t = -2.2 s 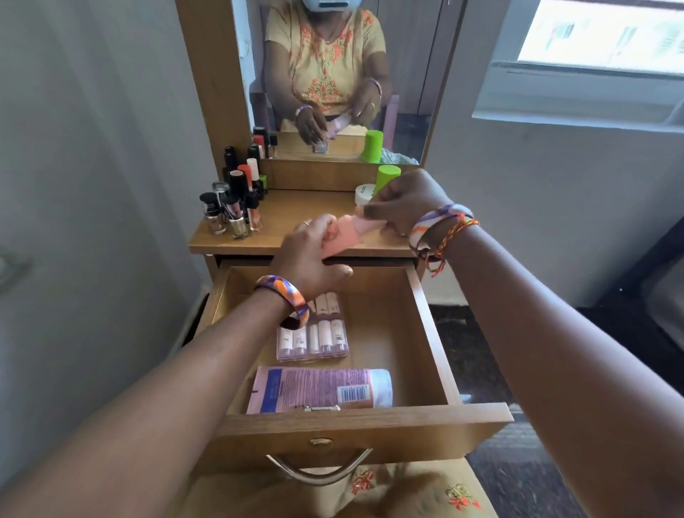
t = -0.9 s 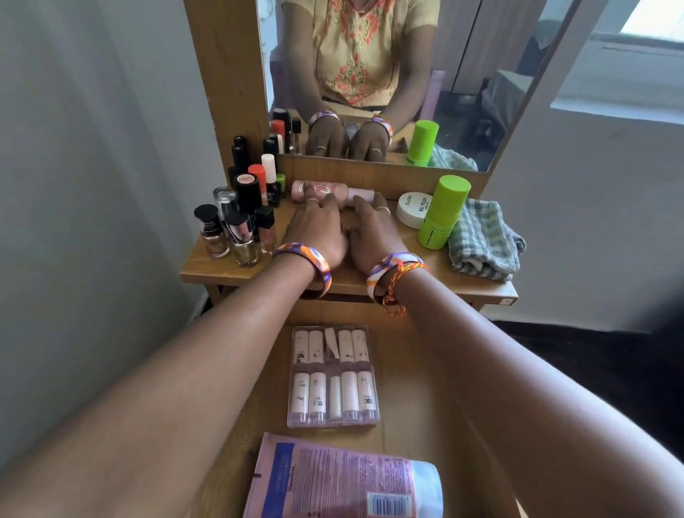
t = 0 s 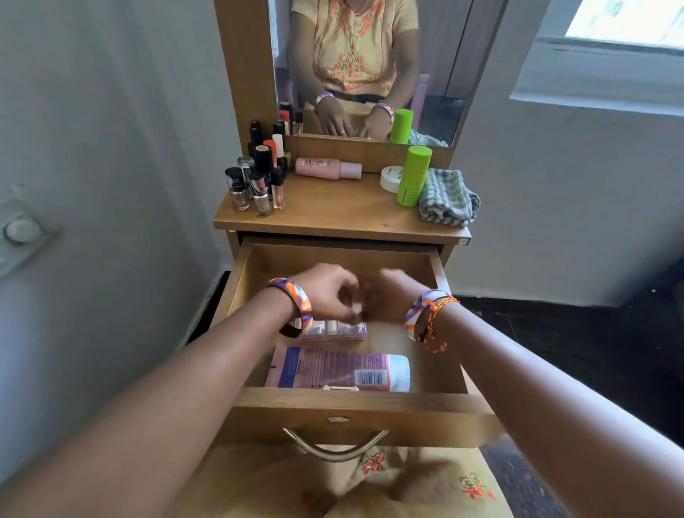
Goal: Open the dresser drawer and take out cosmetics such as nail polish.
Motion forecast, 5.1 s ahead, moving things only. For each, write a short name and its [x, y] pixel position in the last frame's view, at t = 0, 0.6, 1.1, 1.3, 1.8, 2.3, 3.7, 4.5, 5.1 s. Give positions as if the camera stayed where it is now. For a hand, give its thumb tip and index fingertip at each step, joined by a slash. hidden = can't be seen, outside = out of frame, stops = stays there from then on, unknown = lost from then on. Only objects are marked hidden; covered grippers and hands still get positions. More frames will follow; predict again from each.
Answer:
pink tube with white cap: [338, 371] [348, 327] [361, 223] [354, 212] [349, 200] [360, 232] [329, 363] [368, 303] [397, 205]
clear case of artificial nails: [333, 328] [333, 328] [333, 328] [333, 328] [333, 328] [333, 328] [338, 300] [343, 231] [345, 205]
left hand: [357, 315]/[355, 302] [371, 291]/[366, 278] [359, 238]/[358, 196] [347, 225]/[350, 193] [342, 213]/[346, 179] [344, 217]/[332, 202] [332, 284]/[311, 286] [318, 227]/[326, 233] [333, 192]/[331, 200]
right hand: [360, 309]/[357, 306] [382, 341]/[376, 319] [385, 235]/[388, 211] [376, 212]/[376, 195] [380, 222]/[376, 186] [401, 261]/[391, 220] [381, 379]/[361, 339] [446, 319]/[409, 278] [426, 235]/[431, 217]

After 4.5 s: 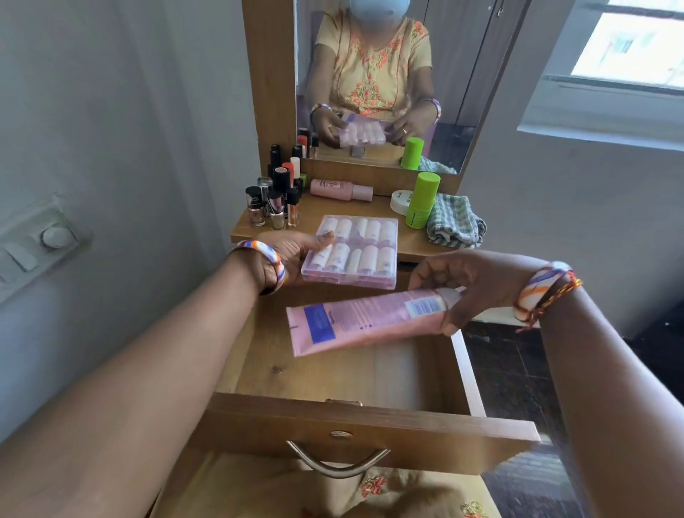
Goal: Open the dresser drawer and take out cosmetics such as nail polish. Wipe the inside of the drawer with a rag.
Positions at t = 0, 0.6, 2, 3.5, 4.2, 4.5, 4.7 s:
pink tube with white cap: [374, 319] [405, 228] [348, 202] [354, 206] stops
clear case of artificial nails: [353, 250] [356, 224] stops
checkered rag: [455, 221] [455, 221] [455, 221] [498, 212] [376, 326] [377, 320] [368, 325]
left hand: [329, 245]/[336, 251] [345, 213]/[342, 220] [341, 219]/[331, 209] [426, 281]/[435, 261] [363, 252]/[404, 279] [356, 309]/[368, 303] [333, 299]/[338, 307]
right hand: [449, 339]/[414, 297] [432, 256]/[438, 240] [365, 219]/[384, 194] [525, 215]/[512, 208] [381, 302]/[375, 281] [388, 304]/[386, 303] [409, 301]/[408, 303]

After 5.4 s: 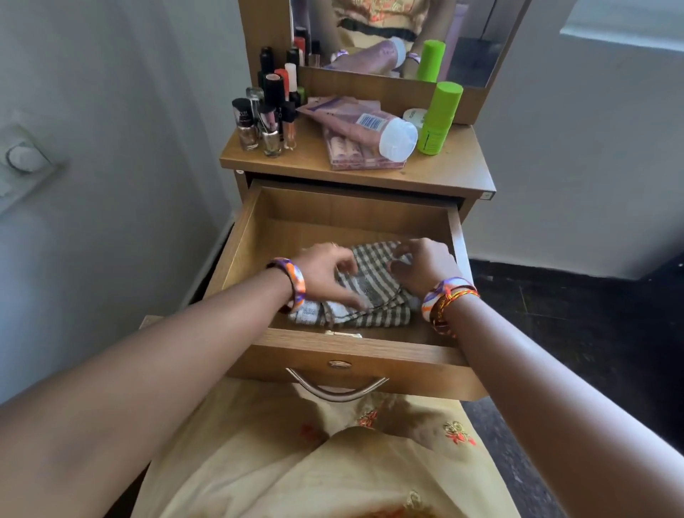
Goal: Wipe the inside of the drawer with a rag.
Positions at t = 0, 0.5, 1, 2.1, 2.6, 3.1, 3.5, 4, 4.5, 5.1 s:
checkered rag: [363, 286] [368, 284] [352, 273] [356, 289] [361, 279] [345, 285] [333, 272] [320, 259] [407, 266] [381, 261]
left hand: [368, 302]/[355, 273] [365, 292]/[368, 252] [322, 223]/[334, 212] [349, 294]/[331, 294] [356, 234]/[354, 262] [334, 259]/[306, 231] [275, 212]/[238, 192] [263, 206]/[244, 211] stops
right hand: [392, 259]/[394, 251] [399, 244]/[394, 228] [393, 242]/[402, 233] [381, 289]/[402, 284] [374, 245]/[378, 235] [373, 252]/[367, 249] [331, 286]/[324, 248] [311, 267]/[312, 239] [403, 260]/[411, 236] [377, 269]/[374, 257]

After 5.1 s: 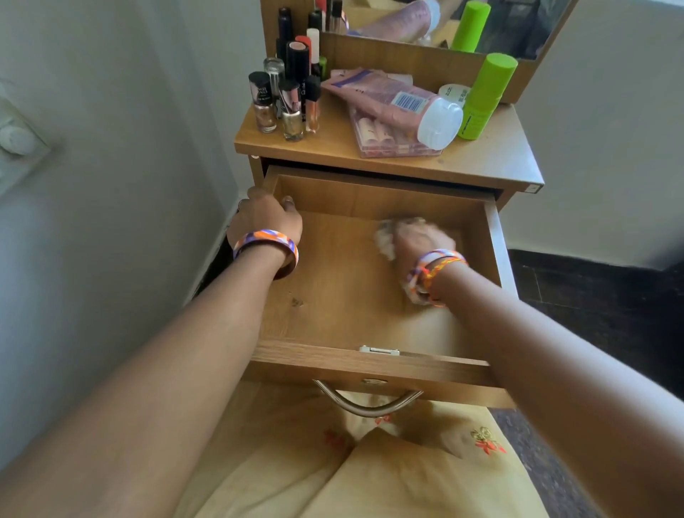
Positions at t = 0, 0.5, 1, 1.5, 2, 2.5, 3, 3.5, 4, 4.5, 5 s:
checkered rag: [406, 256] [316, 246] [290, 322] [286, 312] [423, 266] [312, 258] [371, 241] [422, 317] [288, 319] [446, 333] [341, 290]
left hand: [285, 196]/[260, 197] [255, 198]/[250, 199] [254, 196]/[254, 197] [257, 196]/[255, 194] stops
right hand: [404, 266]/[399, 251] [308, 230]/[311, 224] [287, 325]/[255, 316] [285, 316]/[252, 294] [411, 248]/[412, 228] [313, 262]/[294, 241] [368, 234]/[361, 223] [420, 306]/[427, 307] [275, 322]/[261, 316] [435, 347]/[407, 337] [337, 287]/[325, 272]

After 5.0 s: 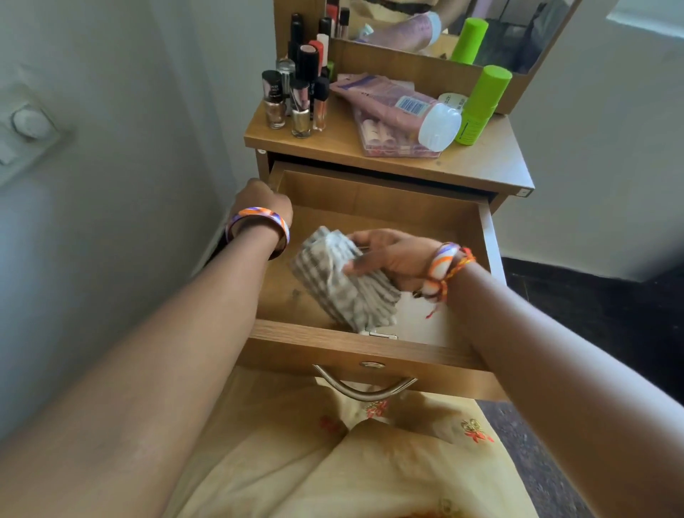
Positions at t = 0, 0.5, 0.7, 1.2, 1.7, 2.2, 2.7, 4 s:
checkered rag: [342, 280] [342, 258] [412, 270] [317, 244] [420, 262] [313, 253] [326, 267] [279, 296]
right hand: [338, 276]/[327, 261] [332, 279]/[334, 244] [393, 276]/[397, 269] [317, 259]/[308, 240] [409, 258]/[417, 238] [294, 242]/[298, 218] [302, 257]/[300, 223] [283, 313]/[262, 313]

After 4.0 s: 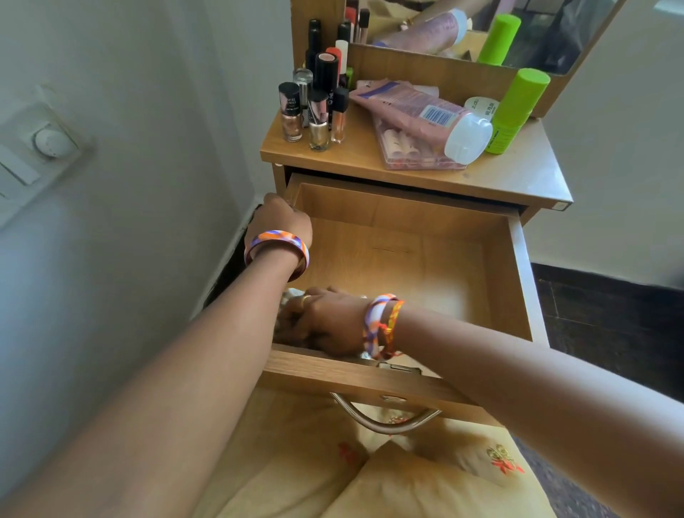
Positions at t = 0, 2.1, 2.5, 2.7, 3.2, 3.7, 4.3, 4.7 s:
checkered rag: [296, 315] [507, 356] [505, 355] [504, 354] [501, 351] [363, 314] [396, 300] [340, 325]
right hand: [300, 334]/[279, 333] [468, 324]/[485, 332] unknown

